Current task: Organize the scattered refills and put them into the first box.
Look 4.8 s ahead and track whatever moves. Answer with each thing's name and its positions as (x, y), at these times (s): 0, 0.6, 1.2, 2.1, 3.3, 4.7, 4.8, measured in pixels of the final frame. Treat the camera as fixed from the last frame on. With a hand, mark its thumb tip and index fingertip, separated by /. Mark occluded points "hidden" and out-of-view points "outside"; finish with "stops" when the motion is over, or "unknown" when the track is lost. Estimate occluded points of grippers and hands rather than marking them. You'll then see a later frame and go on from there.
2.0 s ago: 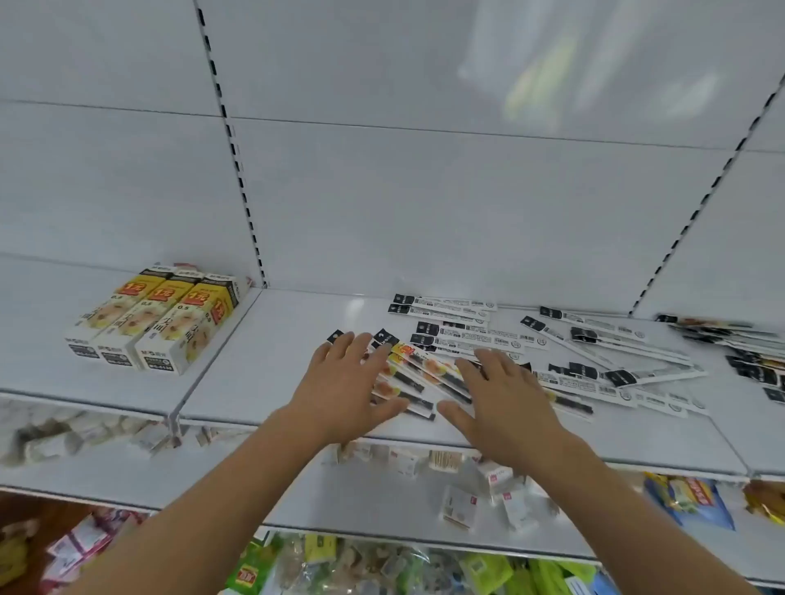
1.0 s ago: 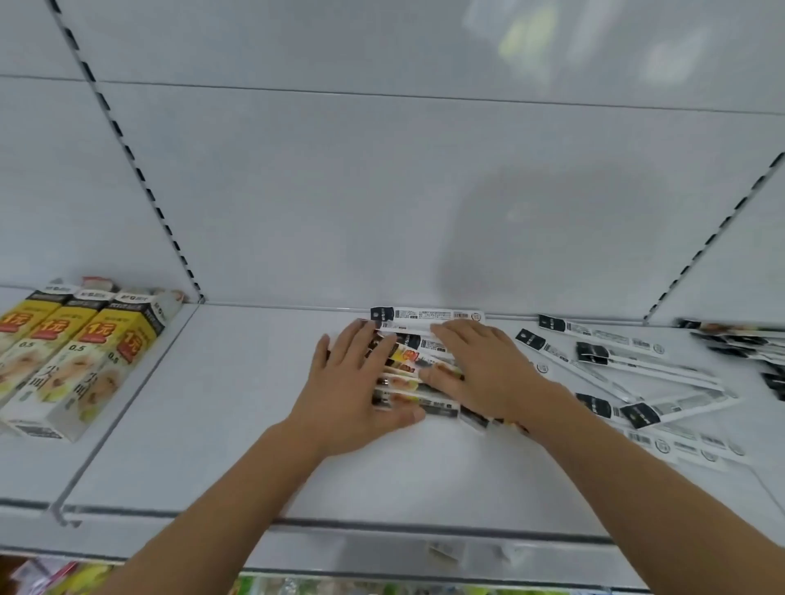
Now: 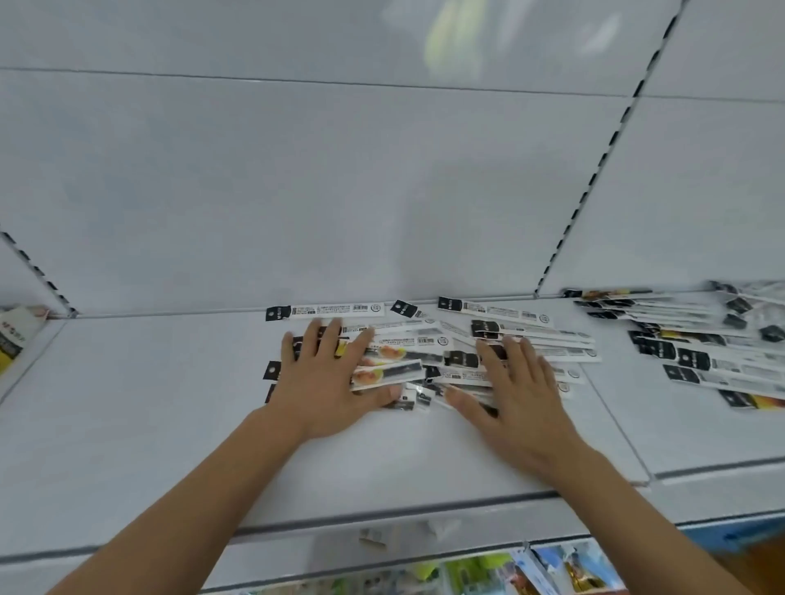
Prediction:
pile of packaged pen refills: (411, 359) (444, 365) (454, 355) (481, 359) (637, 363) (731, 349) (741, 348)
left hand: (396, 390)/(369, 329) (447, 380)/(409, 331) (417, 325)/(377, 309) (506, 409)/(453, 328) (639, 407)/(574, 337) (778, 406)/(698, 333) outside/(699, 326)
right hand: (458, 393)/(482, 342) (476, 374)/(489, 333) (474, 399)/(460, 334) (500, 346)/(497, 311) (722, 381)/(693, 334) (777, 374)/(719, 325) (784, 368)/(727, 319)

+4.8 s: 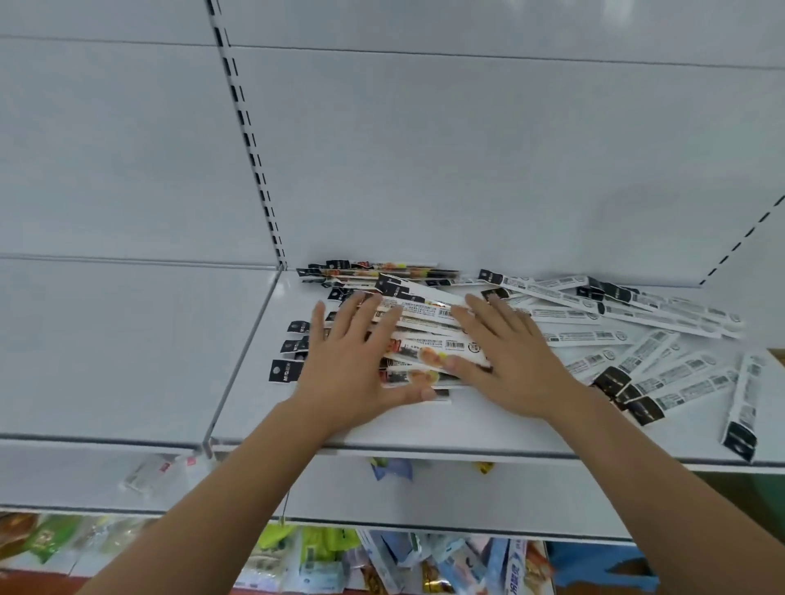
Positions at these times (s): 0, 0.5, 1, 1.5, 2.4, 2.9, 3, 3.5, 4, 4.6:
pile of packaged pen refills: (423, 334) (441, 336) (478, 337) (493, 330) (507, 324) (510, 325) (505, 324) (489, 320) (532, 327) (507, 324)
left hand: (432, 390)/(398, 307) (419, 392)/(378, 313) (476, 404)/(455, 335) (492, 392)/(452, 328) (568, 383)/(525, 320) (534, 381)/(467, 317) (498, 345)/(435, 300) (434, 297)/(394, 272) (551, 372)/(517, 297) (573, 392)/(543, 319)
right hand: (452, 358)/(456, 306) (516, 338)/(522, 311) (581, 367)/(598, 338) (606, 364)/(599, 325) (557, 358)/(550, 319) (541, 369)/(543, 313) (538, 381)/(545, 312) (517, 397)/(523, 318) (612, 322)/(620, 293) (632, 314)/(623, 291)

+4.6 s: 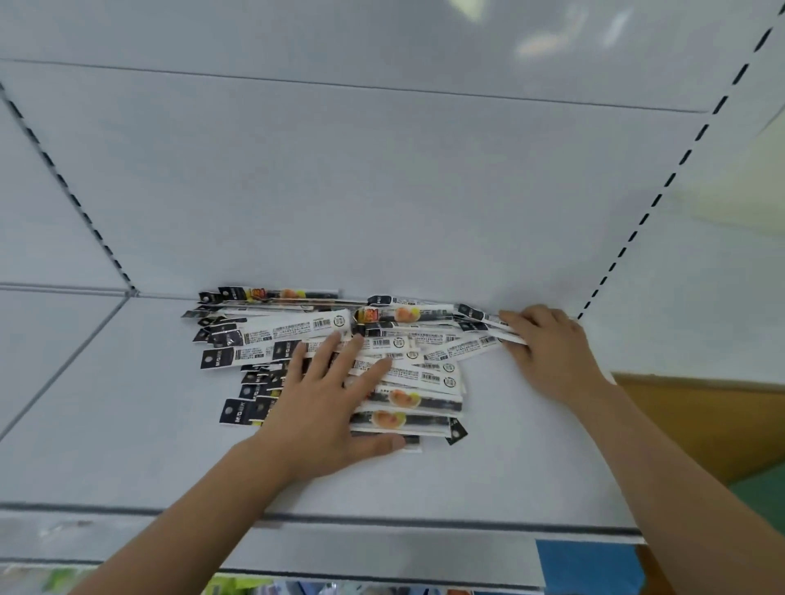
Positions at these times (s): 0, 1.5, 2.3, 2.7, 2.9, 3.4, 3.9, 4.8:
pile of packaged pen refills: (368, 358) (346, 360) (352, 361) (325, 369) (327, 370) (324, 374) (331, 371) (350, 377)
left hand: (401, 441)/(391, 357) (389, 388)/(359, 331) (389, 391)/(364, 335) (283, 332)/(268, 287) (298, 324)/(282, 296) (276, 342)/(278, 303) (265, 322)/(272, 290) (361, 342)/(370, 310)
right hand: (509, 347)/(506, 321) (391, 356)/(381, 313) (406, 333)/(410, 315) (325, 361)/(347, 296) (317, 403)/(340, 319) (323, 399)/(344, 321) (324, 400)/(342, 325) (384, 355)/(414, 314)

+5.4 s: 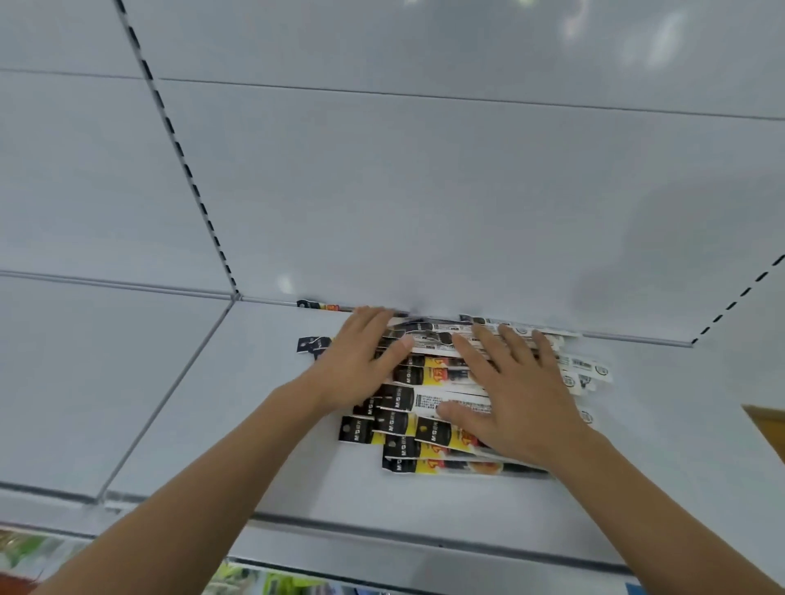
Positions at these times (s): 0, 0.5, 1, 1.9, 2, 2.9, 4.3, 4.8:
pile of packaged pen refills: (435, 393) (441, 388) (441, 388) (469, 391) (472, 388) (482, 382) stops
bunch of packaged pen refills: hidden hidden hidden hidden hidden hidden (405, 397) (383, 409)
left hand: (407, 338)/(391, 312) (380, 318)/(375, 307) (315, 307)/(332, 304) (471, 405)/(437, 339) (472, 402)/(439, 339) (479, 431)/(435, 349) (410, 407)/(413, 413) (394, 412)/(390, 412)
right hand: (442, 407)/(456, 334) (441, 405)/(454, 333) (440, 406)/(452, 335) (504, 395)/(544, 348) (498, 388)/(537, 343) (497, 452)/(525, 355) (520, 447)/(518, 425) (505, 442)/(517, 451)

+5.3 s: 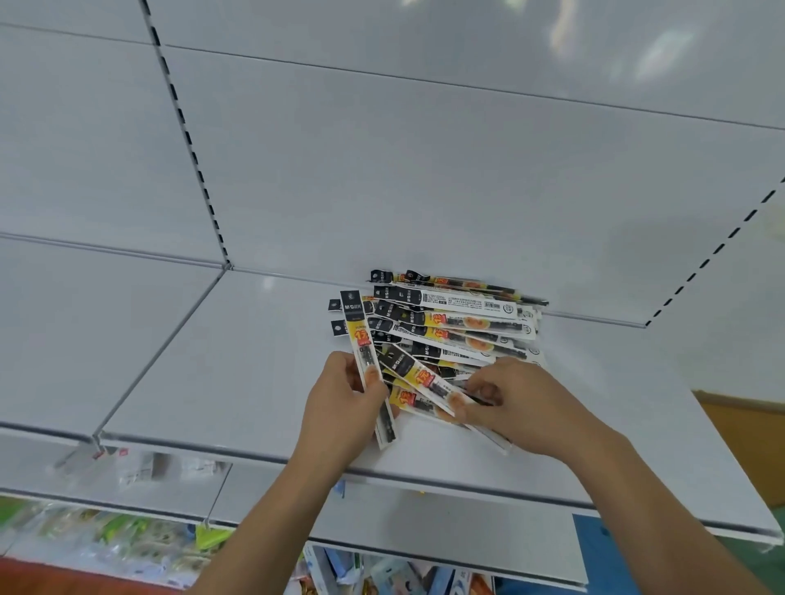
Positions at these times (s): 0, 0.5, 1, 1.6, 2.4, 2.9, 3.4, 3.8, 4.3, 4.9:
bunch of packaged pen refills: (367, 364) (358, 344) (429, 327) (347, 316) (337, 336) (320, 337) (331, 337) (360, 338) stops
bunch of packaged pen refills: hidden hidden hidden hidden hidden hidden (422, 343) (490, 336) (475, 337) (476, 321)
left hand: (377, 368)/(371, 366) (369, 358)/(372, 357) (432, 335)/(447, 329) (368, 337)/(383, 332) (362, 359)/(356, 383) (315, 335)/(338, 356) (341, 337)/(350, 363) (369, 342)/(380, 366) stops
right hand: (452, 403)/(469, 405) (467, 368)/(462, 368) (449, 369)/(445, 385) (390, 365)/(382, 360) (430, 390)/(433, 401) (402, 395)/(414, 390) (439, 362)/(433, 369) (481, 345)/(496, 360) (478, 351)/(478, 333) (481, 336)/(489, 332)

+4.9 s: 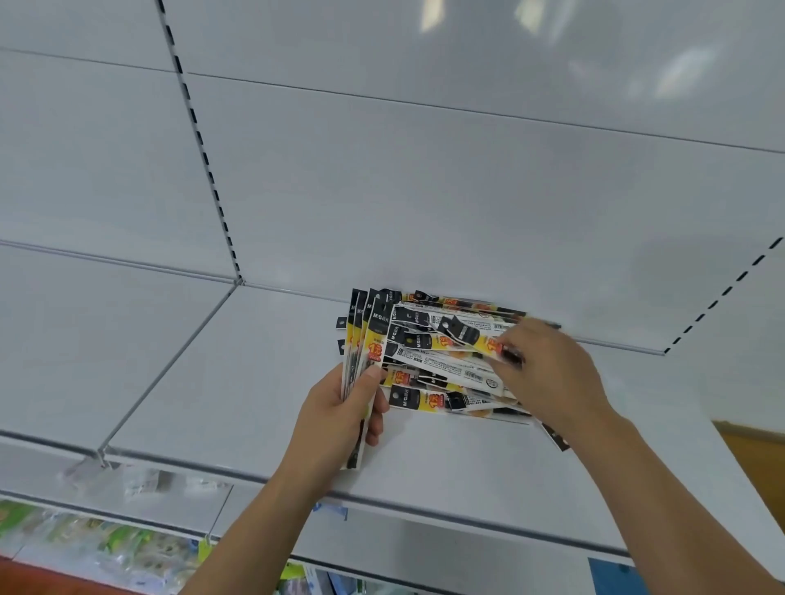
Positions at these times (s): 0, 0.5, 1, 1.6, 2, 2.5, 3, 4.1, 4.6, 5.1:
bunch of packaged pen refills: (364, 362) (357, 361) (357, 361) (361, 360) (379, 351) (433, 334) (403, 317) (379, 365) (349, 369) (227, 398)
bunch of packaged pen refills: (485, 343) (465, 339) (461, 342) (461, 336) (501, 327) (477, 382) (455, 366) (468, 382) (451, 363) (328, 377)
left hand: (373, 366)/(383, 389) (365, 364)/(373, 395) (366, 366)/(375, 394) (369, 364)/(379, 390) (388, 362)/(403, 370) (473, 364)/(461, 384) (445, 343)/(435, 359) (406, 389)/(405, 417) (347, 375)/(361, 395) (201, 405)/(250, 434)
right hand: (489, 360)/(498, 356) (456, 363)/(465, 350) (448, 364)/(480, 361) (461, 352)/(483, 354) (490, 318)/(484, 330) (466, 373)/(463, 377) (475, 356)/(464, 379) (438, 391)/(439, 389) (431, 388)/(422, 398) (307, 409)/(302, 419)

